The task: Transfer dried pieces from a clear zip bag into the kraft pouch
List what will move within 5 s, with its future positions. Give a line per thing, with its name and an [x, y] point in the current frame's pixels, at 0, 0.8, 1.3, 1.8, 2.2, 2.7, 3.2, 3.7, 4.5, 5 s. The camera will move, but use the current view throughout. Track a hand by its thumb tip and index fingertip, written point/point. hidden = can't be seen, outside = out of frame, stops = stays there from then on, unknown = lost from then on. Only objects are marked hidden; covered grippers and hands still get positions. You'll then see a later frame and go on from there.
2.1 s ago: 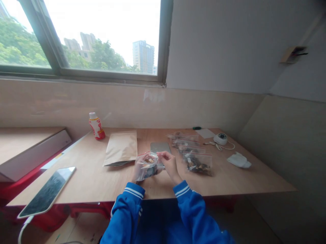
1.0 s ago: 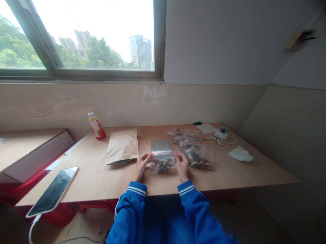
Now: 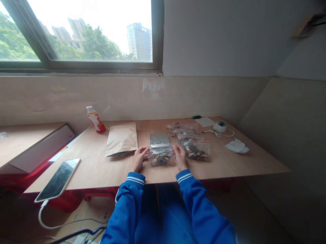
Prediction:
left hand: [150, 148]/[150, 148] [150, 148]/[151, 148] [151, 150]/[151, 150] [152, 150]/[152, 149] [153, 151]/[153, 151] [154, 150]/[154, 149] [155, 151]/[154, 151] stops
right hand: [174, 146]/[173, 147] [172, 147]/[171, 147] [171, 147]/[170, 147] [168, 149]/[168, 149] [168, 149]/[168, 150] [167, 150]/[167, 149] [166, 150]/[166, 150] [163, 152]/[163, 152] [167, 149]/[166, 147] [156, 151]/[157, 152]

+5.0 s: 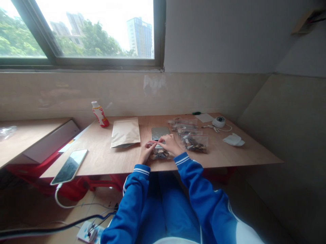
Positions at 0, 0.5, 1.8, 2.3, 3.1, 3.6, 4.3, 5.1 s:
clear zip bag of dried pieces: [160, 152] [159, 152] [188, 145] [189, 143] [189, 145] [189, 145] [178, 148] [141, 157]
left hand: [157, 144]/[157, 143] [157, 144]/[157, 143] [151, 141]/[156, 145] [131, 146]/[130, 140] [117, 126]/[114, 126] [119, 116]/[116, 119] [152, 152]/[152, 149] [144, 152]/[148, 157]
right hand: [158, 142]/[158, 143] [160, 142]/[158, 143] [191, 139]/[188, 135] [195, 142]/[191, 138] [195, 142]/[191, 139] [195, 141]/[191, 139] [184, 143]/[182, 144] [142, 153]/[146, 155]

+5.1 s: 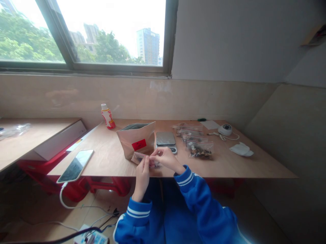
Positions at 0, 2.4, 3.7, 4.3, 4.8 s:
clear zip bag of dried pieces: [147, 161] [147, 154] stops
left hand: [149, 156]/[153, 162] [150, 155]/[150, 153] stops
right hand: [148, 157]/[151, 159] [147, 152]/[144, 152] [140, 124]/[134, 126] [148, 124]/[140, 126] [152, 151]/[148, 150]

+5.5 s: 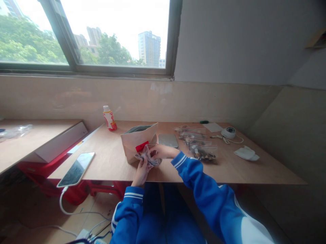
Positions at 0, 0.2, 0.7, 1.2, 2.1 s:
right hand: [153, 160]/[148, 159] [155, 159]/[150, 159] [154, 160]/[149, 158] [154, 145]/[150, 142] [152, 128]/[142, 126]

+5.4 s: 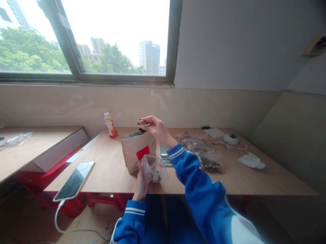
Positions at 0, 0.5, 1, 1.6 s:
clear zip bag of dried pieces: [153, 169] [152, 170] [149, 169] [155, 161]
left hand: [141, 163]/[147, 158] [142, 163]/[147, 157] [139, 163]/[148, 157] [153, 173]/[156, 167]
right hand: [142, 129]/[142, 121] [145, 137]/[138, 136] [156, 167]/[147, 167] [159, 164]/[154, 165]

